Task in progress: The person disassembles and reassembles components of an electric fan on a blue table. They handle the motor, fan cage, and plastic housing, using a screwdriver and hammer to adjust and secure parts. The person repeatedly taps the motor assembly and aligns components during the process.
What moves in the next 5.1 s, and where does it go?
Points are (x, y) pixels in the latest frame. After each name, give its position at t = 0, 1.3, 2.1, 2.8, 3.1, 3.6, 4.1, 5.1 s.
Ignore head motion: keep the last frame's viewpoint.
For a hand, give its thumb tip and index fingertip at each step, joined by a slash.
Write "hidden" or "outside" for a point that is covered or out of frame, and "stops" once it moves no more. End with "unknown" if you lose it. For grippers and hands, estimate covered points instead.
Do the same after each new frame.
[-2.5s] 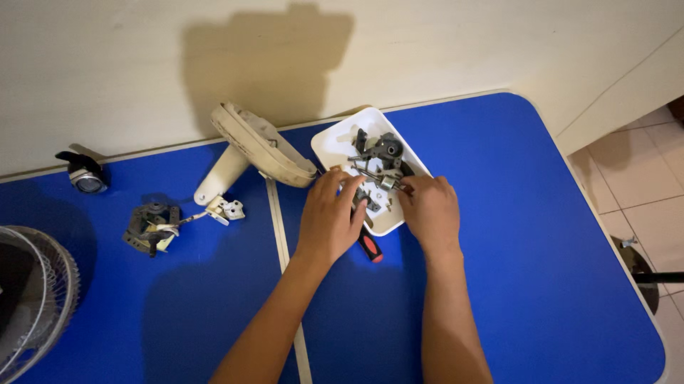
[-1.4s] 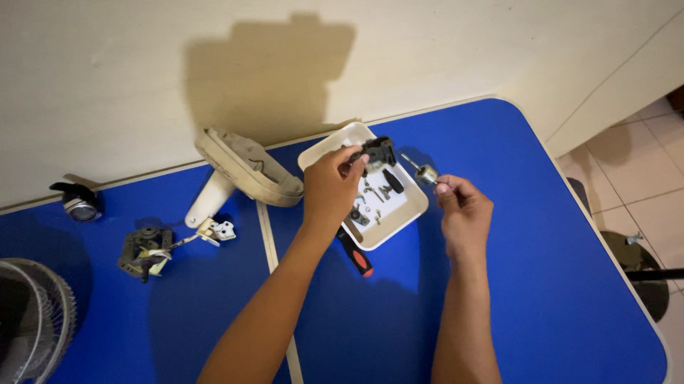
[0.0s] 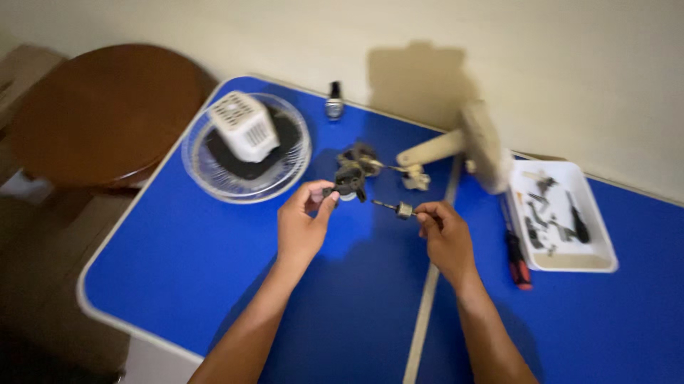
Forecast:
dark gray gearbox housing: (349, 185) (247, 193) (254, 195) (262, 199) stops
metal rotor with shaft: (404, 210) (296, 192) (289, 182) (300, 186) stops
silver bearing bracket: (533, 234) (533, 234) (533, 234) (533, 234) (535, 240) (538, 251) (565, 243) (534, 233)
left hand: (336, 194)/(331, 186) (224, 202)/(221, 192) (240, 209)/(243, 188) (396, 204)/(404, 191) (485, 236)/(499, 222) (539, 253)/(547, 234) (541, 249)/(553, 227) (535, 232)/(534, 219)
right hand: (419, 213)/(416, 213) (308, 189)/(308, 188) (307, 194)/(300, 183) (450, 238)/(446, 225) (544, 241)/(541, 229) (542, 263)/(560, 253) (580, 251)/(579, 248) (565, 246)/(572, 235)

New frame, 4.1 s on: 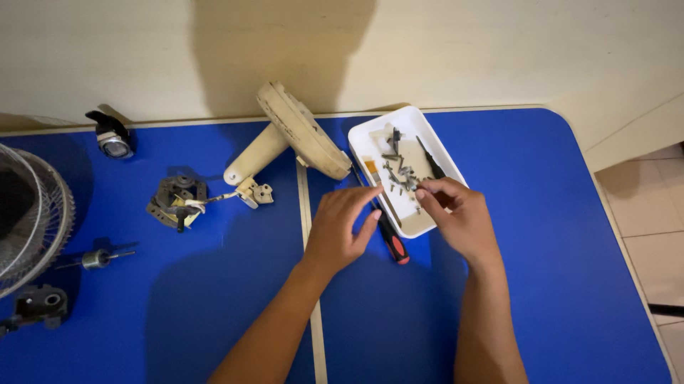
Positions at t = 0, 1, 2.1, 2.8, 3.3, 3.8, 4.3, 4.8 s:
silver bearing bracket: (411, 185) (376, 192) (222, 233) (92, 329) (89, 320) (85, 314) (81, 322) (81, 322)
bent metal link arm: hidden (409, 180) (295, 199) (141, 274) (131, 281) (123, 271) stops
left hand: (380, 213)/(381, 186) (368, 198)/(363, 184) (206, 255)/(188, 244) (73, 358)/(53, 355) (74, 350)/(52, 350) (66, 342)/(43, 343) (91, 304)/(77, 296) (336, 216)/(337, 204)
right hand: (419, 194)/(419, 188) (410, 189)/(413, 175) (314, 211)/(321, 212) (141, 281)/(151, 274) (131, 292)/(123, 275) (118, 285)/(114, 280) (210, 249)/(205, 236) (393, 218)/(391, 206)

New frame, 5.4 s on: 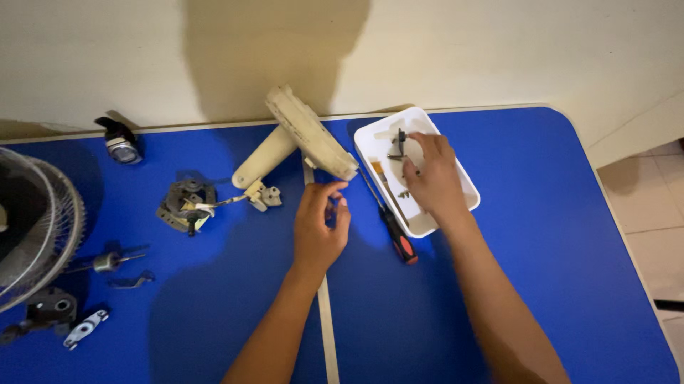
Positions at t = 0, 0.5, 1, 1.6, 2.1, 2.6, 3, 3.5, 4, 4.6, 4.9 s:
dark gearbox cover with white shaft: (400, 139) (396, 140) (417, 171) (363, 212) (268, 224) (130, 307) (104, 325) (92, 328) (131, 287) (120, 302) (168, 268)
left hand: (344, 203)/(345, 184) (342, 199)/(341, 180) (342, 201)/(345, 186) (340, 225)/(334, 214) (239, 244)/(235, 234) (107, 343)/(96, 333) (84, 359)/(76, 350) (61, 366)/(40, 359) (70, 364)/(51, 345) (103, 339)/(81, 338) (151, 294)/(133, 286)
right hand: (407, 162)/(411, 134) (395, 159)/(397, 131) (413, 185)/(420, 157) (371, 227)/(366, 198) (282, 243)/(273, 207) (157, 324)/(124, 294) (138, 339)/(100, 316) (132, 334)/(100, 304) (142, 285)/(130, 278) (148, 269)/(145, 283) (198, 241)/(182, 246)

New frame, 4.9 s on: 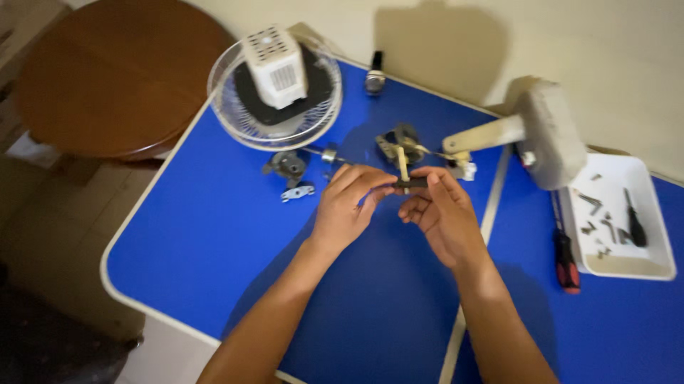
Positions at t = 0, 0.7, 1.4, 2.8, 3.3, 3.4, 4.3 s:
dark gearbox cover with white shaft: (407, 182) (497, 200) (527, 221) (505, 213) stops
red and black screwdriver: (564, 252) (564, 252) (559, 250) (567, 280) (561, 285) (563, 285) (570, 281)
left hand: (389, 193)/(390, 179) (484, 200)/(485, 187) (513, 221)/(517, 209) (500, 213)/(507, 202) (503, 218)/(508, 204) stops
right hand: (435, 176)/(415, 174) (511, 198)/(493, 206) (558, 252)/(570, 242) (563, 277)/(568, 268) (553, 276)/(559, 273) (556, 275)/(562, 269) (561, 273)/(568, 262)

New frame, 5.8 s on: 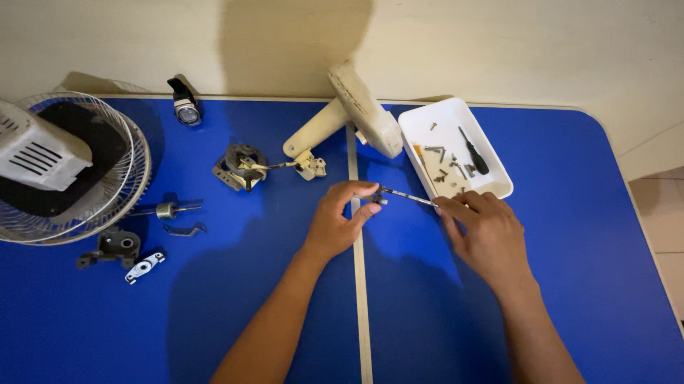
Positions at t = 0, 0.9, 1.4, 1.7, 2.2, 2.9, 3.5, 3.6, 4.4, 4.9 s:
dark gearbox cover with white shaft: (377, 196) (383, 200) (399, 197) (430, 179) (444, 175) stops
red and black screwdriver: (449, 208) (467, 208) (473, 211) (510, 191) (529, 181) (528, 183) (515, 189) (515, 193) (521, 187) (521, 188)
left hand: (379, 208)/(373, 190) (384, 213)/(378, 196) (401, 211)/(394, 192) (433, 194)/(425, 171) (448, 186)/(443, 170) stops
right hand: (443, 211)/(439, 200) (435, 206)/(432, 195) (446, 206)/(443, 194) (480, 187)/(477, 176) (495, 177)/(491, 174) (486, 178)/(485, 170) (478, 185)/(482, 173) (477, 188)/(479, 176) (473, 182)/(473, 172) (472, 181)/(472, 171)

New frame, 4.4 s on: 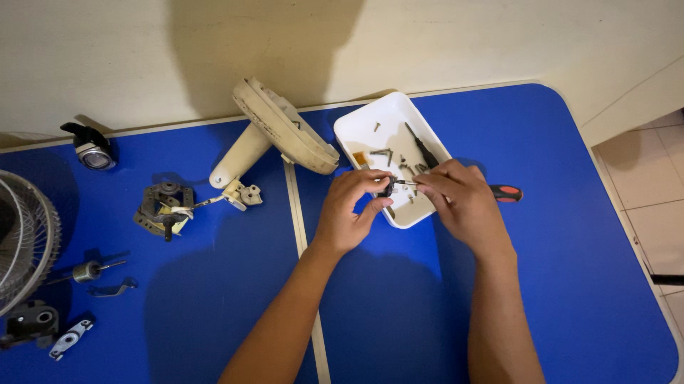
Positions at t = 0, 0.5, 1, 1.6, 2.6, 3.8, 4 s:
dark gearbox cover with white shaft: (387, 187) (387, 187) (387, 185) (387, 186) (384, 182) (377, 175) (380, 176)
red and black screwdriver: (468, 190) (469, 191) (461, 198) (441, 192) (436, 152) (393, 145) (393, 145)
left hand: (392, 202)/(387, 185) (392, 201)/(385, 183) (391, 199)/(383, 179) (391, 200)/(385, 178) (388, 195)/(380, 173) (383, 187)/(374, 164) (383, 188)/(376, 164)
right hand: (418, 189)/(417, 178) (417, 188)/(416, 178) (414, 188)/(417, 175) (420, 185)/(419, 166) (425, 157)/(418, 129) (397, 163)/(395, 156) (391, 173)/(390, 169)

